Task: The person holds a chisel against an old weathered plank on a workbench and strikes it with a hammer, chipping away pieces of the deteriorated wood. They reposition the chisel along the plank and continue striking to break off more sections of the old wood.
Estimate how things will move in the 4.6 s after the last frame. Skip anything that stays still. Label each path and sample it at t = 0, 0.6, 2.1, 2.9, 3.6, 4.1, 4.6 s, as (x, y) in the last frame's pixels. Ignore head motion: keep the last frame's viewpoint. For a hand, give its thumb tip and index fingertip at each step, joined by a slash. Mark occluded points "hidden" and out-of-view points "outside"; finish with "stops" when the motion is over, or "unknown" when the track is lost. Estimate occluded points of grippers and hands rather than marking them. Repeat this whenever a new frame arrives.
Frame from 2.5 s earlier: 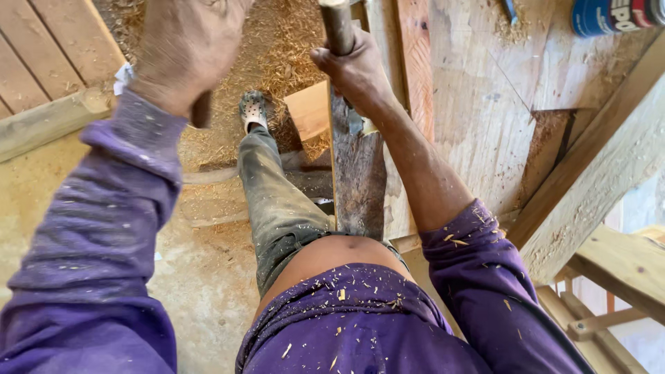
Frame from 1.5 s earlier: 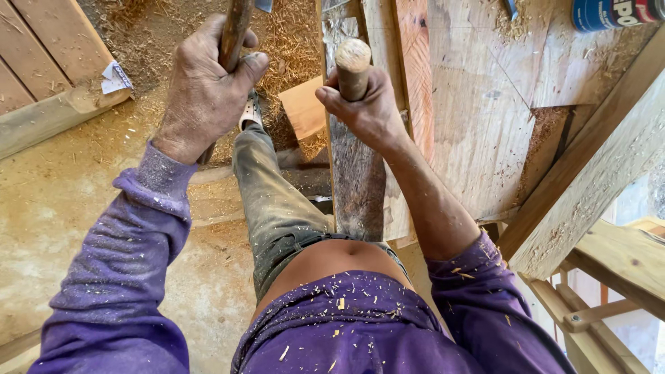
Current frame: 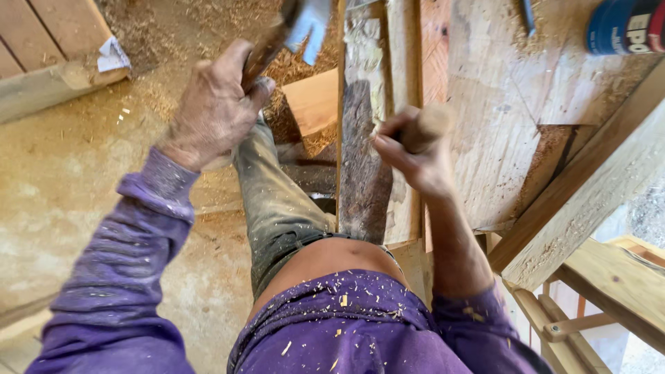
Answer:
claw hammer with wooden handle: (272, 44) (285, 183) (319, 192) (296, 206) (239, 220) (251, 198) (263, 192)
wood chisel with wooden handle: (410, 135) (414, 150) (435, 161) (435, 152) (314, 141) (314, 136) (315, 132)
left hand: (272, 83)/(251, 72) (291, 203)/(282, 198) (299, 185)/(300, 182) (296, 223)/(287, 220) (259, 220)/(252, 232) (274, 215)/(271, 217) (280, 197)/(273, 196)
right hand: (381, 142)/(388, 140) (389, 152)/(398, 146) (412, 155)/(437, 143) (411, 150)/(430, 138) (295, 160)/(290, 144) (289, 159)/(291, 139) (291, 154)/(293, 135)

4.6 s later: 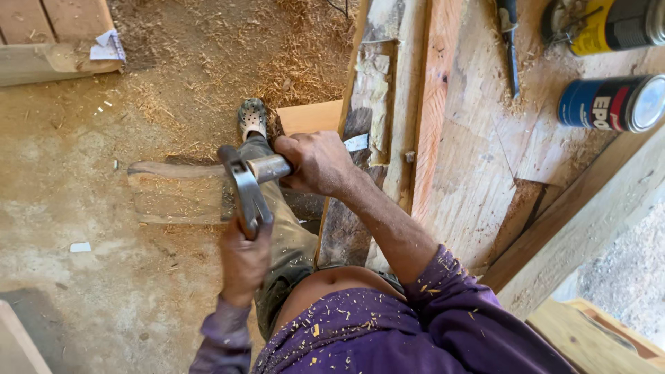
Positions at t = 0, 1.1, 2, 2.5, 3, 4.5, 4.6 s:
claw hammer with wooden handle: (247, 208) (202, 229) (182, 241) (104, 241) (102, 246) (244, 173) (235, 172)
wood chisel with wooden handle: (310, 156) (334, 186) (313, 145) (305, 137) (305, 135) (301, 124) (303, 124)
left hand: (265, 215)/(256, 214) (233, 231)/(227, 235) (224, 225)/(225, 238) (182, 217)/(174, 209) (162, 221)/(165, 226) (260, 184)/(252, 185) (258, 189)/(250, 191)
right hand: (282, 174)/(288, 155) (311, 201)/(311, 190) (290, 170)/(291, 147) (271, 156)/(276, 136) (267, 159)/(280, 136) (275, 135)/(278, 120) (274, 133)/(279, 121)

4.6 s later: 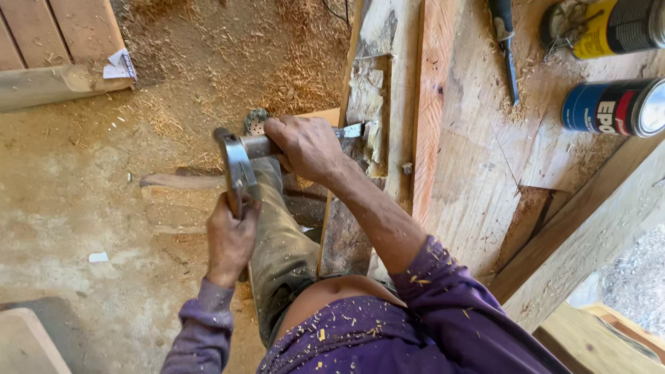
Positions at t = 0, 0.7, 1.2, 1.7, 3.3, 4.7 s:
claw hammer with wooden handle: (237, 187) (218, 225) (162, 221) (235, 223) (256, 203) (127, 245)
wood chisel with wooden handle: (301, 139) (297, 175) (299, 180) (301, 168) (317, 164) (311, 146)
left hand: (260, 203)/(253, 205) (247, 229)/(241, 230) (208, 220)/(202, 218) (258, 231)/(252, 227) (267, 223)/(256, 218) (207, 225)/(194, 219)
right hand: (273, 149)/(277, 138) (262, 195)/(263, 179) (263, 199)/(265, 187) (270, 188)/(264, 170) (288, 175)/(285, 164) (266, 158)/(280, 143)

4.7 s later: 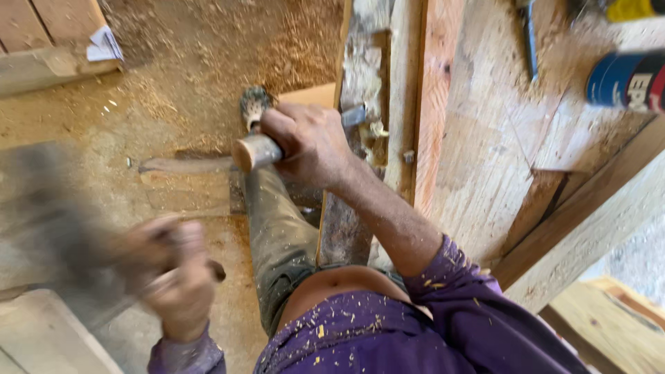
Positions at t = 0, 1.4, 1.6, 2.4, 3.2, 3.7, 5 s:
claw hammer with wooden handle: (109, 255) (244, 180) (217, 193) (230, 212) (195, 212) (256, 212) (234, 212)
wood chisel with wooden handle: (301, 136) (316, 131) (332, 186) (305, 160) (339, 212) (424, 174) (319, 202)
left hand: (194, 228)/(179, 222) (260, 199)/(250, 197) (246, 205)/(233, 205) (236, 225)/(227, 222) (232, 207)/(222, 205) (280, 224)/(271, 217) (261, 232)/(250, 224)
right hand: (253, 152)/(267, 135) (271, 148)/(283, 135) (286, 174)/(300, 168) (271, 179)/(273, 162) (304, 207)/(309, 193) (371, 177)/(371, 151) (283, 202)/(289, 208)

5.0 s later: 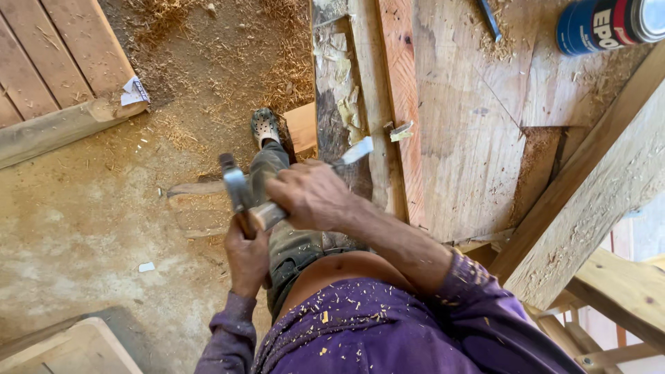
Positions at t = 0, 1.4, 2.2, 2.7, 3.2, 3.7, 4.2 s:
claw hammer with wooden handle: (242, 208) (148, 246) (230, 213) (260, 198) (282, 189) (330, 211) (343, 217)
wood chisel with wooden handle: (314, 184) (297, 145) (322, 198) (404, 141) (424, 209) (440, 231) (437, 196)
left hand: (268, 224)/(258, 219) (225, 217)/(220, 219) (260, 222)/(252, 223) (281, 214)/(272, 214) (293, 215)/(284, 206) (313, 220)/(305, 205) (329, 232)/(322, 210)
right hand: (280, 187)/(287, 192) (262, 168)/(265, 153) (285, 208)/(290, 198) (356, 137)/(352, 111) (386, 201)/(386, 188) (404, 212)/(414, 202) (400, 180)/(421, 157)

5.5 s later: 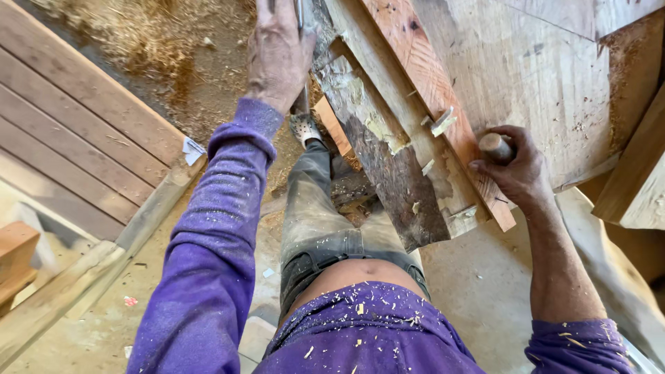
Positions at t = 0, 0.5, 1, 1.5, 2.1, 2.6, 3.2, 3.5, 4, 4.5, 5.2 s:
claw hammer with wooden handle: (303, 31) (309, 55) (309, 55) (309, 55) outside (288, 103) (315, 182) (322, 193) (349, 211) (389, 251) (419, 256)
wood chisel with wooden handle: (507, 158) (495, 144) (500, 130) (505, 124) (496, 125) (536, 142) (431, 144) (413, 142) (421, 153) (432, 139) hidden
left hand: (312, 29)/outside outside outside outside (311, 62)/(284, 48) (312, 172)/(306, 154) (330, 206)/(311, 214) (336, 214)/(318, 219) (358, 232)/(339, 224) (401, 272)/(369, 260) (418, 269)/(383, 259)
right hand: (471, 163)/(494, 131) (458, 146)/(480, 115) (465, 136)/(491, 102) (469, 128)/(494, 96) (467, 124)/(484, 99) (501, 138)/(513, 113) (394, 156)/(402, 139) (380, 163)/(388, 144) (387, 170)/(394, 151) (385, 161)/(387, 150) (402, 164)/(398, 140)

